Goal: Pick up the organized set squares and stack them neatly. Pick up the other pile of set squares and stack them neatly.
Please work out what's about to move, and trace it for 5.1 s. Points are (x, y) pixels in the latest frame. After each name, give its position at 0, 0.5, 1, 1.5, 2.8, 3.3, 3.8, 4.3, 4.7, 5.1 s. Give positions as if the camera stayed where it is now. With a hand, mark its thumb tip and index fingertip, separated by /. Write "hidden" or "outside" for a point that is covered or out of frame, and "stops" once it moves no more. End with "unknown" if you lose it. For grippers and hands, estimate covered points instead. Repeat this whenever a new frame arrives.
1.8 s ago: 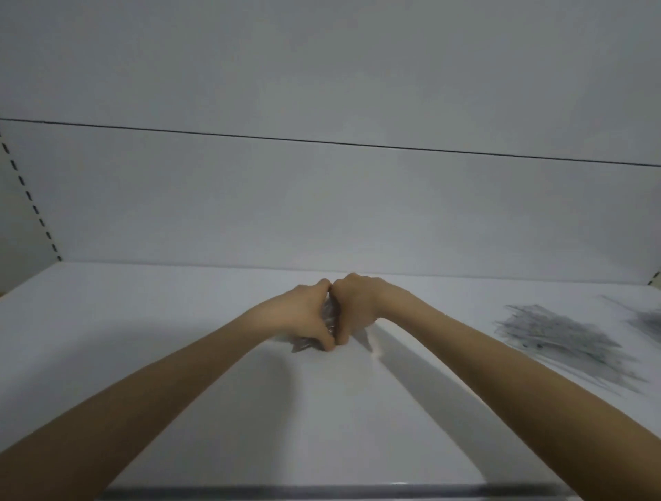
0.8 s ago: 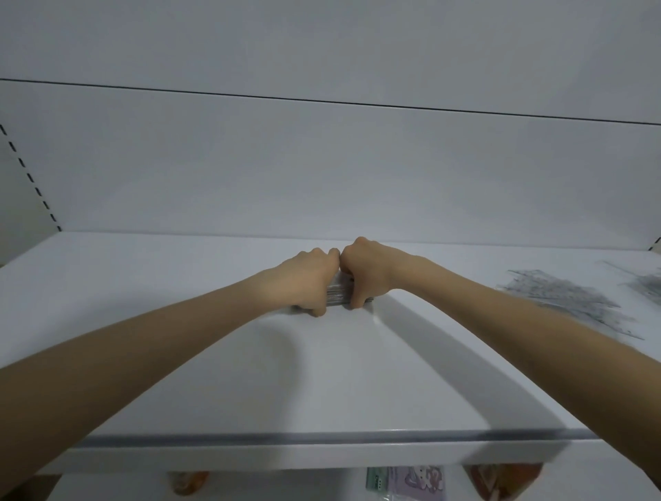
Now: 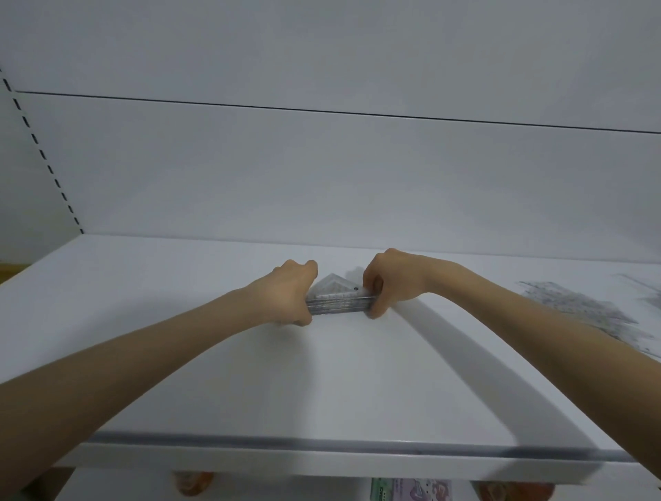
thick gray stack of set squares: (338, 296) (336, 300) (334, 299) (335, 296) (337, 258) (336, 252) stops
left hand: (301, 316)/(309, 283) (321, 309)/(323, 282) (324, 315)/(320, 285) (301, 314)/(289, 308) (305, 264)/(305, 250) (306, 258)/(304, 247) (305, 258)/(304, 250) (316, 265)/(310, 249) (356, 237)/(363, 206) (475, 230)/(482, 197)
right hand: (369, 315)/(377, 302) (344, 311)/(359, 288) (342, 314)/(358, 289) (368, 311)/(382, 301) (357, 272)/(372, 259) (354, 263)/(368, 250) (359, 263)/(370, 253) (352, 267)/(368, 253) (386, 240)/(377, 212) (519, 228)/(497, 210)

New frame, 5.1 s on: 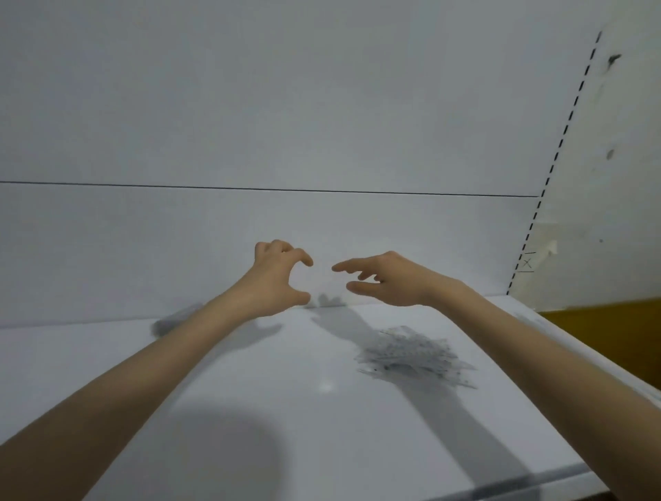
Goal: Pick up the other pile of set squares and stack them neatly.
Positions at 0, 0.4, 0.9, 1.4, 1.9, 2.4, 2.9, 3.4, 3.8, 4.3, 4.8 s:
bunch of clear set squares: hidden hidden (405, 330) (362, 291) (338, 294) (339, 300) (354, 299) (374, 310) (369, 314) (340, 300) (345, 302)
clear numbered set square: hidden hidden hidden hidden hidden (410, 353) (403, 307) (374, 306) (369, 312) hidden hidden
left hand: (308, 291)/(314, 259) (389, 313)/(387, 289) (380, 297)/(383, 321) (370, 315)/(374, 306) (348, 313)/(355, 316) (351, 315)/(357, 318) (359, 311)/(370, 312) (372, 319)/(391, 317) (376, 327)/(393, 334) (343, 309)/(364, 314) (344, 306)/(368, 315)
right hand: (346, 286)/(332, 269) (432, 367)/(409, 341) (416, 313)/(405, 315) (384, 290)/(373, 284) (393, 333)/(391, 320) (399, 342)/(396, 330) (414, 295)/(406, 295) (391, 297)/(389, 291) (386, 297)/(382, 304) (402, 367)/(396, 353) (409, 306)/(409, 305)

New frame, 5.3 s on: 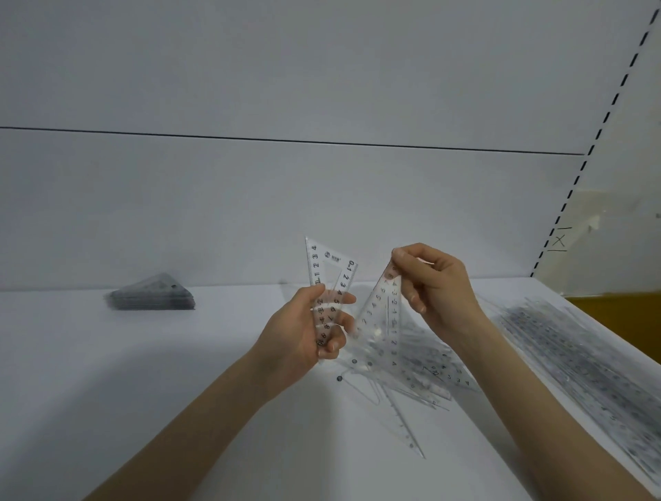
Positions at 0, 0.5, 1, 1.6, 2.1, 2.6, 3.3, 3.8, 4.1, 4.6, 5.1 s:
bunch of clear set squares: (328, 279) (286, 250) (302, 260) (294, 264) (311, 276) (310, 279) (326, 293) (301, 283) (301, 284) (322, 291) (318, 289)
clear numbered set square: (380, 325) (311, 287) (314, 258) hidden hidden hidden hidden hidden hidden hidden hidden
clear bluish set square: hidden hidden hidden hidden hidden (395, 321) (327, 293) hidden hidden hidden hidden
clear set square with dot logo: (380, 401) (380, 401) (380, 401) (380, 401) (380, 401) (380, 401) (380, 401) (380, 401) (357, 357) (326, 288) hidden
left hand: (325, 288)/(355, 304) (282, 257)/(322, 265) (310, 271)/(327, 276) (308, 277)/(320, 283) (291, 264)/(333, 294) (292, 271)/(331, 297) (315, 285)/(350, 315) (290, 277)/(322, 300) (290, 277)/(322, 299) (315, 281)/(344, 303) (311, 278)/(338, 305)
right hand: (395, 252)/(395, 264) (350, 298)/(348, 302) (321, 306)/(330, 330) (356, 322)/(364, 323) (377, 391)/(354, 310) (403, 276)/(397, 283) (348, 278)/(343, 268) (373, 394)/(346, 352) (362, 344)/(361, 329) (345, 280)/(348, 278) (349, 305)/(351, 289)

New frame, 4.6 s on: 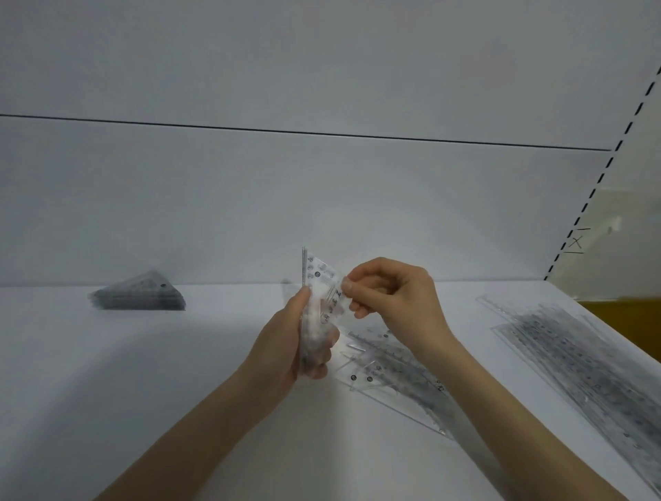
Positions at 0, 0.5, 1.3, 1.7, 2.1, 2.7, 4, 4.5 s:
bunch of clear set squares: (319, 297) (315, 295) (316, 304) (324, 300) (315, 292) (301, 291) (321, 288) (296, 292)
clear set square with dot logo: (390, 395) (390, 395) (318, 309) (324, 300) hidden hidden hidden hidden
left hand: (312, 286)/(342, 312) (307, 283)/(336, 313) (309, 289)/(336, 314) (337, 304)/(343, 319) (318, 297)/(333, 311) (306, 293)/(323, 310) (326, 321)/(338, 308) (302, 310)/(311, 301)
right hand: (344, 286)/(347, 284) (348, 313)/(350, 296) (343, 297)/(343, 298) (346, 283)/(348, 285) (374, 269)/(372, 265) (383, 334)/(380, 329) (401, 250)/(388, 262) (403, 360)/(392, 324)

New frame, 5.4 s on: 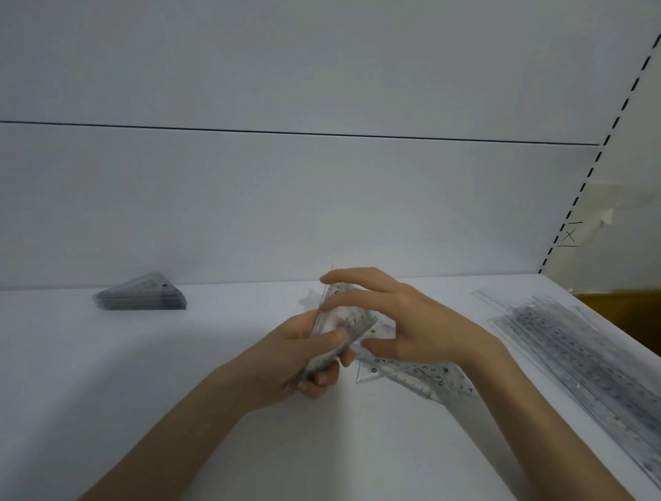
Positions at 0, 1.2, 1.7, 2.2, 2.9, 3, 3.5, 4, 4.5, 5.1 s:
bunch of clear set squares: (339, 327) (300, 293) (310, 301) (310, 300) (302, 295) (301, 294) (309, 298) stops
clear set square with dot logo: hidden (392, 337) (324, 303) (314, 300) hidden hidden hidden hidden hidden hidden
clear set square with dot logo: hidden hidden hidden hidden (395, 336) (398, 328) (324, 299) (315, 298) hidden hidden
left hand: (347, 332)/(355, 335) (308, 297)/(315, 300) (307, 284)/(337, 307) (308, 285)/(341, 303) (299, 285)/(316, 305) (298, 284)/(318, 303) (302, 282)/(329, 301) (303, 281)/(334, 302) (294, 273)/(322, 292) (300, 279)/(323, 294)
right hand: (366, 338)/(322, 299) (391, 327)/(383, 308) (342, 293)/(341, 267) (328, 291)/(333, 277) (391, 327)/(381, 313) (396, 307)/(393, 309) (352, 279)/(353, 266) (333, 286)/(342, 276) (382, 338)/(382, 316) (408, 267)/(407, 259)

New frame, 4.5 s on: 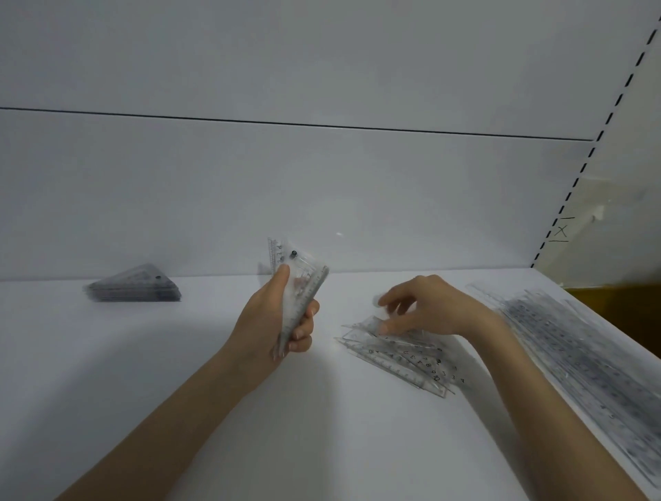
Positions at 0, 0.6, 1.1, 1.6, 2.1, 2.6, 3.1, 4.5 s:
bunch of clear set squares: (297, 289) (301, 290) (288, 277) (299, 280) (292, 273) (283, 274) (293, 279) (297, 284)
clear set square with dot logo: hidden (405, 291) (316, 295) (312, 269) (297, 272) hidden hidden hidden
left hand: (289, 265)/(318, 283) (295, 271)/(319, 286) (282, 259)/(304, 277) (299, 263)/(331, 276) (308, 281)/(314, 282) (293, 270)/(300, 281) (297, 272)/(308, 288) (287, 265)/(319, 288)
right hand: (376, 330)/(377, 309) (403, 259)/(402, 251) (347, 303)/(344, 291) (317, 300)/(317, 313) (297, 310)/(319, 310) (371, 331)/(373, 306) (386, 286)/(380, 286) (389, 352)/(385, 319)

